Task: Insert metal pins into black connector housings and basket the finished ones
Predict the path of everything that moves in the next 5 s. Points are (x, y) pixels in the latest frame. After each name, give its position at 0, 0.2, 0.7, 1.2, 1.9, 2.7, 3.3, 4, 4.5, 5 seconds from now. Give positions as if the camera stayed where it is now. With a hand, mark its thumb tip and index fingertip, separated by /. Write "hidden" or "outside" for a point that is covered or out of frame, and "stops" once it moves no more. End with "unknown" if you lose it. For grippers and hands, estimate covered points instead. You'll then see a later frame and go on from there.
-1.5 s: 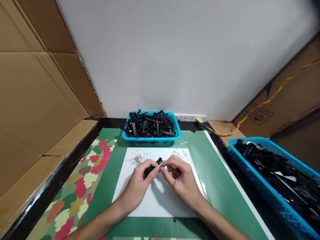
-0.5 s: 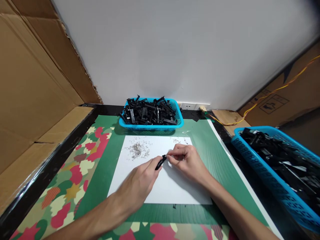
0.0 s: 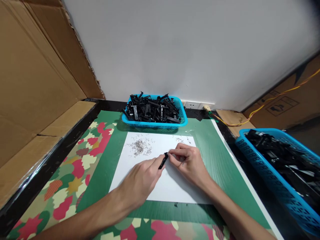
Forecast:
black connector housing: (163, 161) (163, 161) (163, 161) (163, 161) (166, 156) (168, 157) (159, 157) (153, 159) (165, 176) (154, 162)
left hand: (161, 167)/(167, 163) (161, 167)/(166, 162) (160, 168)/(164, 160) (159, 167)/(166, 159) (154, 165)/(167, 151) (154, 165)/(169, 152) (164, 157)/(170, 156) (166, 161)/(167, 162) (166, 168)/(164, 173) (163, 161)/(165, 165)
right hand: (171, 153)/(168, 161) (170, 153)/(167, 160) (170, 154)/(167, 161) (178, 149)/(167, 146) (170, 149)/(166, 151) (171, 148)/(171, 151) (170, 154)/(167, 152) (169, 161)/(166, 156) (170, 166)/(166, 161) (167, 159)/(165, 162)

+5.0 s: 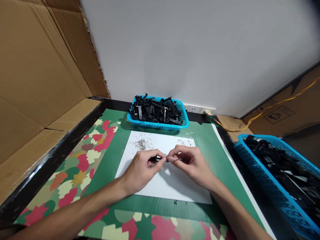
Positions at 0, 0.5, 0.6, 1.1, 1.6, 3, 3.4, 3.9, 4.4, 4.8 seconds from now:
black connector housing: (157, 159) (157, 159) (157, 159) (163, 159) (164, 159) (163, 157) (163, 158) (163, 157) (163, 156) (164, 153)
left hand: (165, 159)/(167, 163) (162, 159)/(164, 162) (162, 158)/(164, 161) (164, 166)/(167, 152) (164, 168)/(167, 152) (165, 164)/(166, 154) (164, 163)/(166, 153) (163, 163)/(166, 154) (162, 161)/(167, 151) (165, 155)/(168, 145)
right hand: (170, 157)/(167, 160) (167, 159)/(166, 161) (168, 156)/(167, 158) (172, 155)/(170, 158) (171, 154)/(170, 157) (177, 147)/(169, 143) (173, 146)/(172, 150) (172, 146)/(172, 150) (174, 144)/(173, 149) (173, 152)/(170, 148)

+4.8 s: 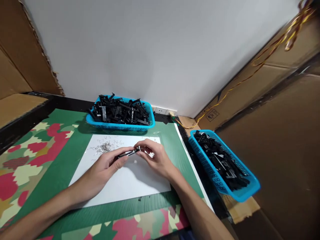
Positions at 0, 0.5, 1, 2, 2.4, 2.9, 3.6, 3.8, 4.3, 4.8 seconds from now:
black connector housing: hidden hidden hidden (93, 116) (123, 141) (123, 153) stops
left hand: (128, 155)/(133, 145) (116, 141)/(120, 137) (92, 126)/(96, 121) (99, 116)/(101, 112) (122, 141)/(118, 140) (123, 141)/(123, 148) (131, 151)/(130, 157) (132, 153)/(130, 158) (132, 153)/(132, 158) (133, 156)/(130, 160)

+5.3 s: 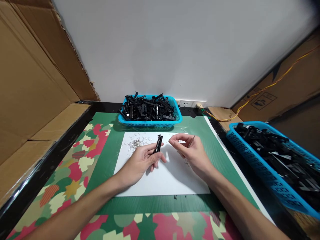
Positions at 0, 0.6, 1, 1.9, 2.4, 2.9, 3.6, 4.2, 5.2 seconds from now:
black connector housing: (158, 146) (160, 143) (159, 145) (160, 147) (160, 147) (160, 147) (160, 148) (161, 147) (163, 155)
left hand: (165, 152)/(166, 155) (163, 152)/(163, 154) (162, 156)/(162, 159) (153, 157)/(160, 164) (154, 157)/(159, 165) (153, 157)/(160, 163) (152, 158)/(158, 164) (162, 158)/(162, 167) (161, 160)/(161, 159)
right hand: (170, 140)/(170, 142) (169, 143)/(169, 146) (167, 154)/(163, 155) (167, 157)/(161, 158) (166, 158)/(161, 158) (167, 157)/(162, 158) (167, 157)/(162, 158) (167, 157)/(162, 150) (174, 147)/(165, 146)

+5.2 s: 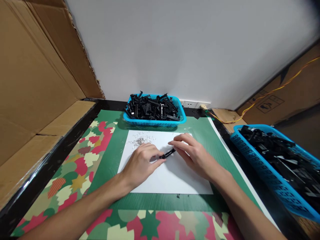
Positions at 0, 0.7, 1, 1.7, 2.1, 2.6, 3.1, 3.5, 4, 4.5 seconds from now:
black connector housing: (167, 154) (164, 157) (162, 157) (161, 139) (157, 138) (160, 147) (165, 164) (166, 165) (167, 164) (170, 167)
left hand: (164, 159)/(164, 158) (163, 158)/(164, 161) (163, 158)/(163, 161) (157, 145)/(156, 142) (157, 142)/(156, 140) (156, 141)/(158, 143) (160, 146)/(163, 152) (162, 148)/(163, 154) (161, 149)/(163, 153) (164, 149)/(164, 154)
right hand: (178, 146)/(169, 145) (168, 148)/(168, 154) (167, 151)/(166, 157) (177, 145)/(175, 149) (167, 152)/(165, 153) (172, 147)/(171, 150) (168, 151)/(166, 153) stops

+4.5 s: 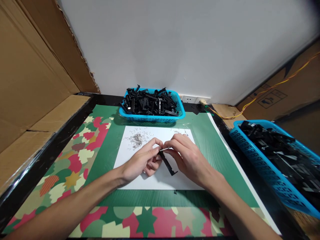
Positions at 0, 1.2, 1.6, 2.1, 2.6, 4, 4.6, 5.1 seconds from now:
black connector housing: (167, 163) (168, 159) (165, 147) (164, 149) (161, 152) (156, 137) stops
left hand: (161, 146)/(161, 150) (162, 144)/(163, 148) (161, 144)/(161, 144) (160, 153)/(158, 152) (158, 153)/(159, 157) (154, 139)/(153, 138) (157, 141)/(162, 139) (158, 141)/(164, 140)
right hand: (167, 148)/(165, 151) (171, 147)/(165, 147) (170, 146)/(166, 148) (174, 144)/(167, 144) (165, 144)/(165, 148) (180, 132)/(179, 133) (177, 132)/(176, 133) (173, 136)/(172, 138)

